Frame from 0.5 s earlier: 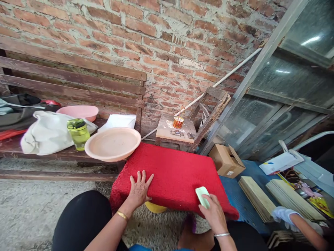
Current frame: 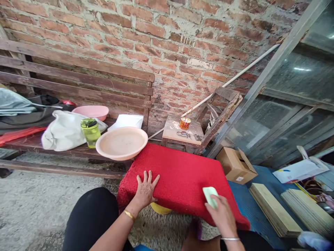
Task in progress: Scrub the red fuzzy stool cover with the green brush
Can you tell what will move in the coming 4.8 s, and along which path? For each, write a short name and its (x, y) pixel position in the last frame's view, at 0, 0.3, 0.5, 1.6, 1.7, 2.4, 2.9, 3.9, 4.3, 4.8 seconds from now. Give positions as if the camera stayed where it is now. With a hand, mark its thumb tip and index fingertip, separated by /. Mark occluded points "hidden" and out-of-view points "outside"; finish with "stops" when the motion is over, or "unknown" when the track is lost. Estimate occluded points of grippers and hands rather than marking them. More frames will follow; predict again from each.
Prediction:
green scrub brush: (211, 197) (184, 193) (220, 202) (189, 189) (180, 189) (175, 188) (218, 193) (175, 193) (236, 205) (229, 203)
right hand: (209, 204)/(210, 198) (186, 203)/(183, 194) (218, 208)/(218, 203) (192, 200)/(190, 190) (183, 199)/(181, 190) (176, 198)/(174, 189) (214, 195)/(217, 193) (177, 203)/(174, 195) (230, 206)/(233, 206) (227, 208)/(227, 205)

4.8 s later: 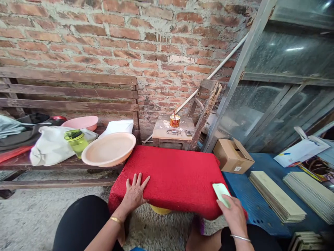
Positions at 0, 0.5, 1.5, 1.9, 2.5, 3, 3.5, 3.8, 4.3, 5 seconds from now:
green scrub brush: (222, 195) (236, 202) (183, 195) (164, 190) (150, 186) (153, 181) (163, 178) (168, 176) (201, 179) (195, 174)
left hand: (147, 198)/(148, 177) (148, 198)/(149, 177) (150, 201)/(150, 176) (151, 193)/(149, 177) (144, 192)/(140, 173) (143, 193)/(140, 173) (144, 190)/(139, 173) (145, 187)/(139, 173) stops
right hand: (219, 199)/(221, 196) (237, 198)/(237, 202) (181, 204)/(182, 197) (160, 199)/(163, 194) (152, 194)/(154, 188) (154, 189)/(155, 184) unknown

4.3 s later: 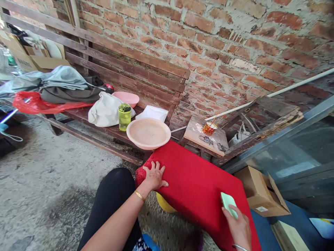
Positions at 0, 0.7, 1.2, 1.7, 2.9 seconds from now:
green scrub brush: (229, 205) (223, 197) (243, 215) (206, 187) hidden
right hand: (223, 205)/(226, 205) (219, 200)/(222, 199) (238, 214)/(241, 217) (205, 194)/(205, 189) unknown

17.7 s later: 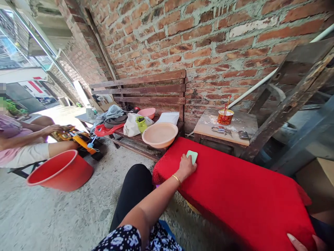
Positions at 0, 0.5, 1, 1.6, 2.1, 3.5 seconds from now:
green scrub brush: (192, 158) (189, 151) (225, 171) (234, 166) (249, 196) hidden
left hand: (195, 165)/(190, 159) (192, 155)/(188, 150) (228, 181)/(222, 172) (238, 176)/(232, 167) (241, 185)/(257, 204) (201, 183)/(202, 176)

